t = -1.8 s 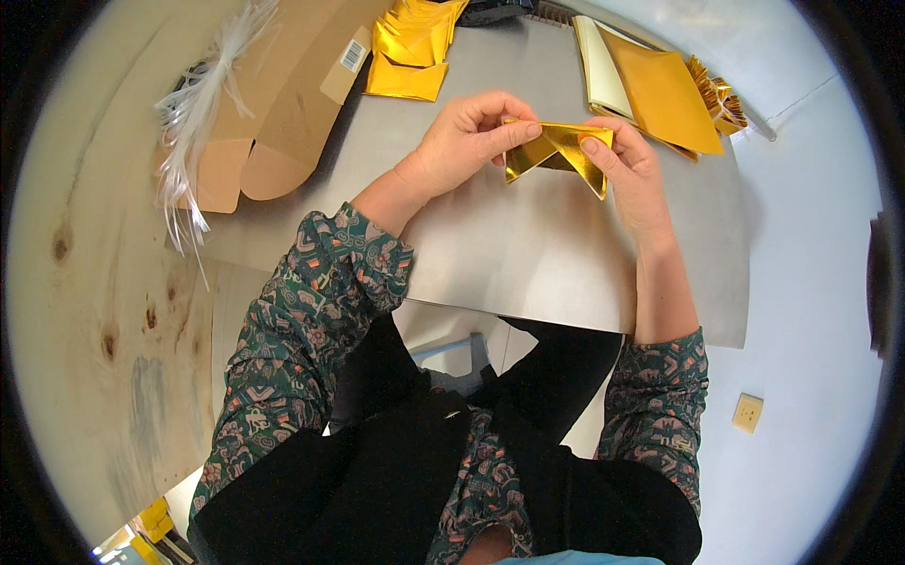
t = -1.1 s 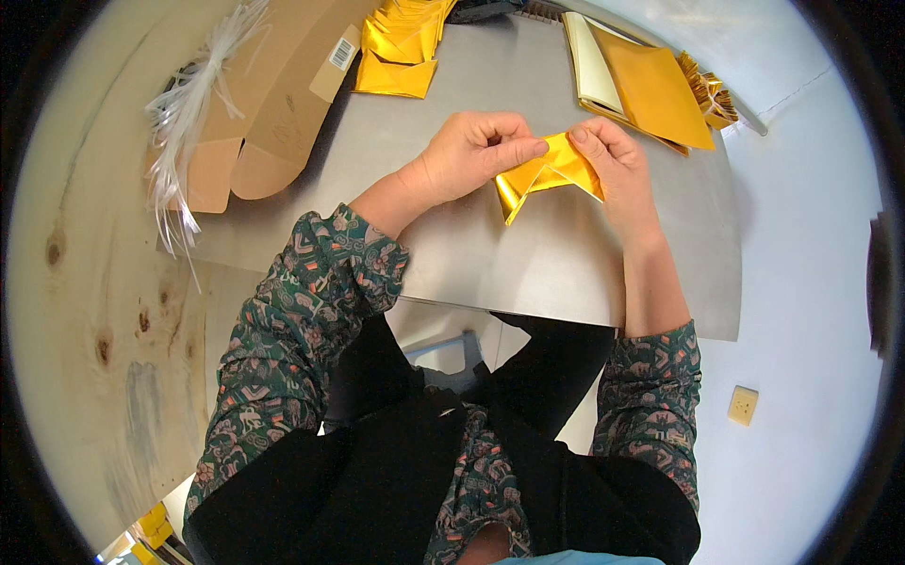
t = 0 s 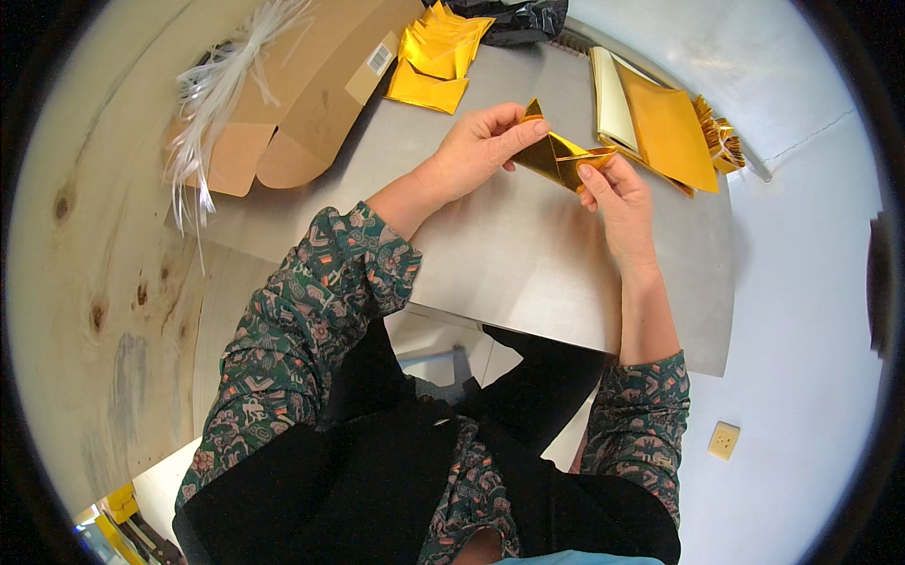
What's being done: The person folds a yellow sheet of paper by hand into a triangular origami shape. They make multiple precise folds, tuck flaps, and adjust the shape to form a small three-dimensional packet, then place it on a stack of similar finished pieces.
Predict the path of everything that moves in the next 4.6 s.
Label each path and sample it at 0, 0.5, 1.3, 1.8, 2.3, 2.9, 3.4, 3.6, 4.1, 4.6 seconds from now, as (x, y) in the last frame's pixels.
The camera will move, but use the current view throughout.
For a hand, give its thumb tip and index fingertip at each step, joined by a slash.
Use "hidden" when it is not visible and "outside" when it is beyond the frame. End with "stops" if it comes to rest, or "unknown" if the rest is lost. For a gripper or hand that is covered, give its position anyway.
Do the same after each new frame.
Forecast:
folded gold paper packet: (560, 155) (538, 138) (465, 92) (464, 103) (461, 110) (461, 116) (468, 118) (465, 120) stops
left hand: (541, 117)/(544, 138) (440, 70)/(444, 75) (419, 81)/(414, 89) (428, 84)/(433, 97) (432, 90)/(431, 107) (429, 95)/(430, 111) (431, 101)/(431, 106) (431, 103)/(430, 110) (429, 103)/(429, 110) (425, 98)/(426, 104)
right hand: (583, 165)/(580, 166) (570, 156)/(563, 159) (494, 101)/(488, 108) (499, 105)/(498, 112) (499, 105)/(506, 110) (496, 112)/(506, 113) stops

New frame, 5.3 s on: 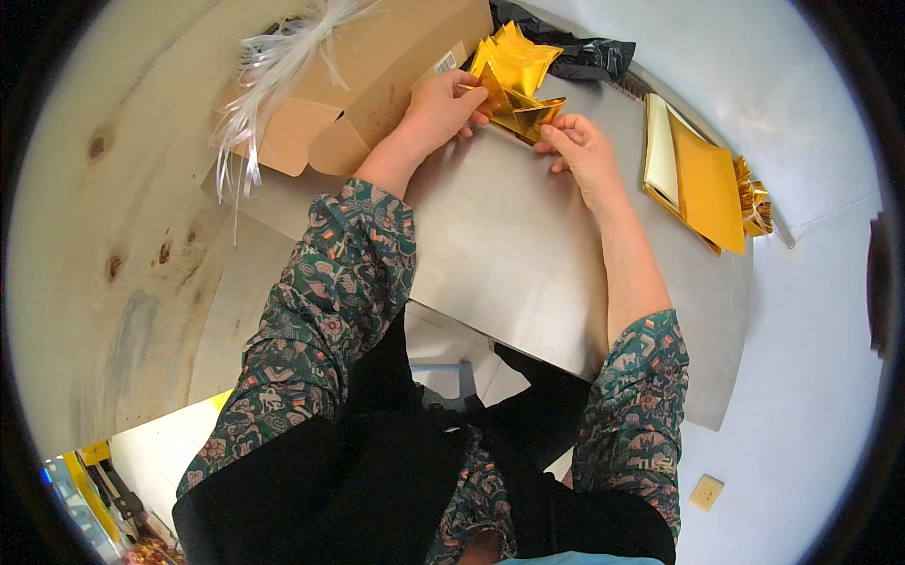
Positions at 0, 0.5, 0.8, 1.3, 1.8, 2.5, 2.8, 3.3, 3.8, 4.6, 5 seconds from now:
folded gold paper packet: (515, 112) (514, 100) (517, 102) (528, 110) (541, 130) (594, 157) (575, 155) (561, 155) (580, 177) (586, 193) (599, 190)
left hand: (487, 91)/(479, 84) (479, 93)/(472, 78) (485, 97)/(478, 87) (510, 96)/(505, 99) (539, 112)/(545, 110) (567, 152)/(577, 147) (557, 149)/(559, 148) (564, 145)/(543, 157) (584, 166)/(591, 168) (575, 205)/(585, 190) (587, 200)/(598, 185)
right hand: (544, 127)/(547, 125) (535, 131)/(532, 113) (537, 126)/(534, 113) (541, 125)/(540, 118) (575, 157)/(583, 133) (622, 181)/(623, 173) (628, 182)/(635, 166) (579, 197)/(585, 180) (577, 197)/(579, 183) (601, 196)/(606, 180) (599, 198)/(610, 185)

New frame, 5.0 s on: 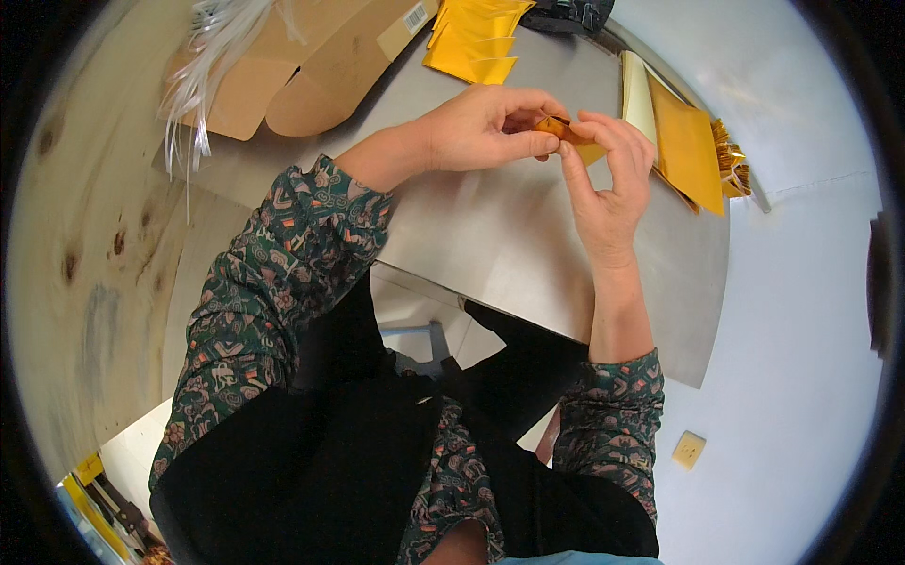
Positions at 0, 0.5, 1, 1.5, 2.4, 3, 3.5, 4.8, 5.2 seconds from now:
folded gold paper packet: (568, 138) (573, 152) (563, 170) (567, 178) (569, 179) (568, 183) (566, 187) (573, 192) (570, 194)
left hand: (555, 148)/(567, 134) (555, 136)/(561, 130) (557, 140)/(564, 131) (557, 145)/(567, 133) (558, 154)/(567, 138) (559, 159)/(566, 144) (559, 164)/(568, 150) stops
right hand: (569, 146)/(580, 132) (572, 144)/(582, 136) (570, 150)/(580, 141) (575, 154)/(583, 147) (577, 155)/(586, 152) stops

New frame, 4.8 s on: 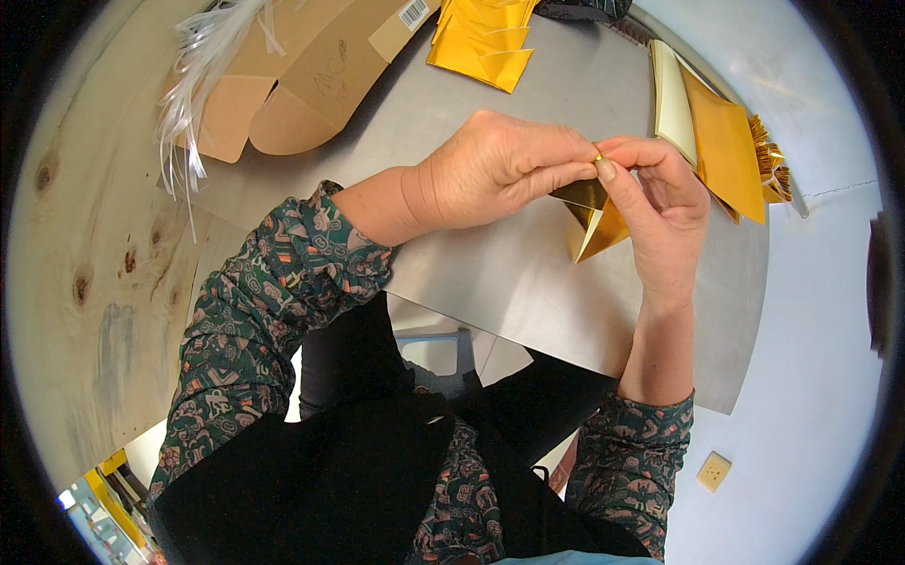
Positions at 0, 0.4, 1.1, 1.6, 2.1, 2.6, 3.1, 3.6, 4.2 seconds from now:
folded gold paper packet: (594, 205) (590, 207) (600, 163) (597, 162) (594, 162) (599, 160) (602, 172) (573, 195) (560, 212)
left hand: (580, 178)/(595, 158) (575, 173)/(588, 161) (569, 134)/(585, 118) (569, 134)/(582, 118) (570, 130)/(584, 124) (577, 132)/(595, 120) (569, 120)/(591, 113) (562, 119)/(589, 118) (562, 138)/(584, 141)

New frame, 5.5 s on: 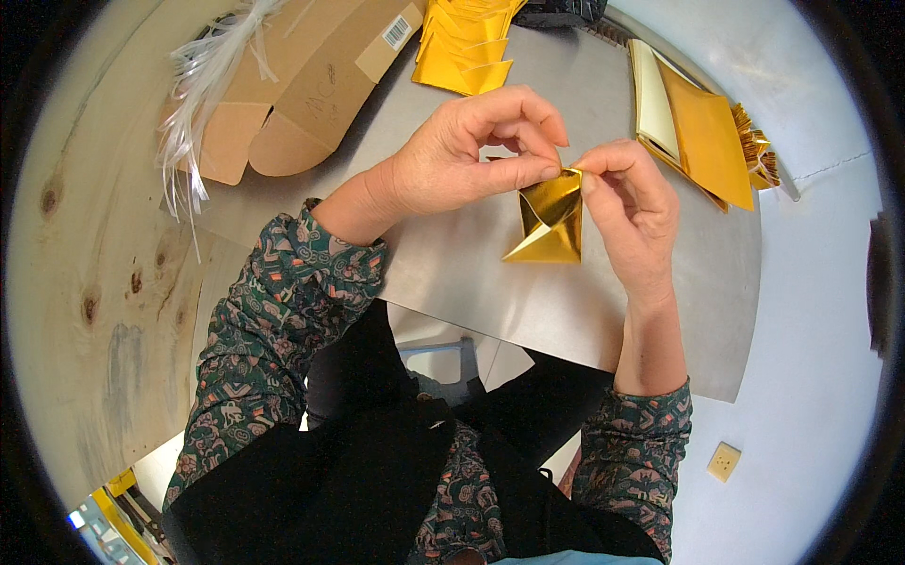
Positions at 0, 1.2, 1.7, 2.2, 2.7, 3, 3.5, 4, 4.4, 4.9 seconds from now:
folded gold paper packet: (549, 218) (557, 149) (550, 164) (535, 151) (550, 169) (551, 175) (566, 157) (567, 155) (575, 148) (560, 136)
left hand: (546, 177)/(557, 147) (531, 109)/(541, 104) (540, 121)/(530, 136) (518, 92)/(510, 118) (550, 153)/(538, 174) (557, 154)/(538, 182) (548, 185)/(546, 182) (552, 174)/(548, 176) (554, 150)/(540, 171) (538, 124)/(544, 135)
right hand: (583, 178)/(582, 174) (572, 159)/(573, 146) (567, 167)/(566, 159) (569, 162)/(565, 155) (585, 143)/(579, 150) (587, 145)/(581, 153) (609, 129)/(595, 138) (609, 131)/(598, 139) (617, 127)/(605, 133) (595, 135)/(590, 129)

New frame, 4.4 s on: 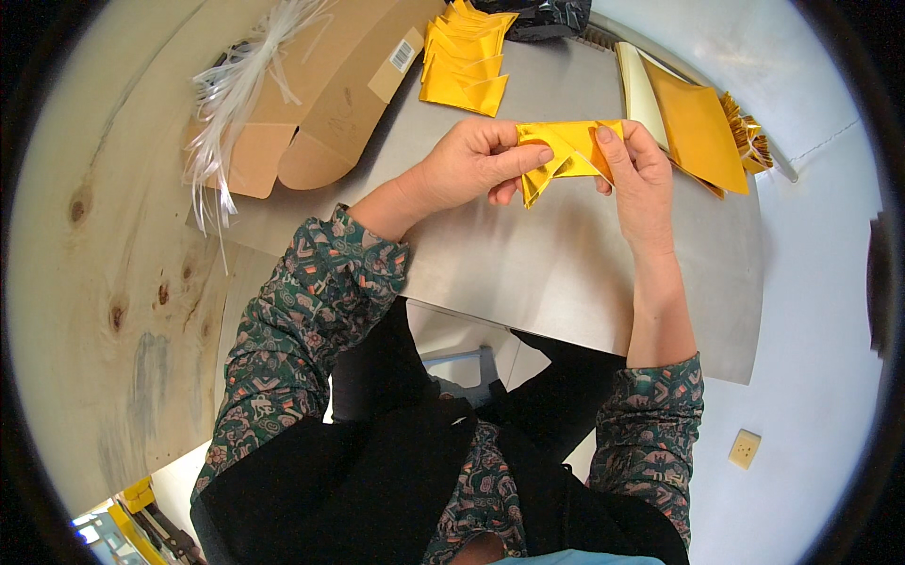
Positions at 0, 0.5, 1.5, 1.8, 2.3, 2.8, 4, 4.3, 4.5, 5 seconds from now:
folded gold paper packet: (567, 151) (553, 142) (562, 207) (552, 210) (557, 207) (557, 201) (561, 195) (565, 182) (566, 181) (553, 124)
left hand: (548, 155)/(538, 175) (532, 133)/(539, 142) (550, 178)/(539, 181) (544, 181)/(528, 190) (551, 169)/(532, 189) (546, 179)/(524, 179) (553, 182)/(555, 182) (544, 155)/(549, 159) (544, 160)/(571, 128) (529, 122)/(533, 121)
right hand: (604, 128)/(594, 135) (584, 138)/(580, 132) (562, 183)/(567, 175) (556, 190)/(563, 182) (565, 182)/(570, 180) (566, 177)/(570, 176) (571, 166)/(571, 170) (582, 153)/(573, 155) (576, 141)/(563, 140) (579, 140)/(563, 136)

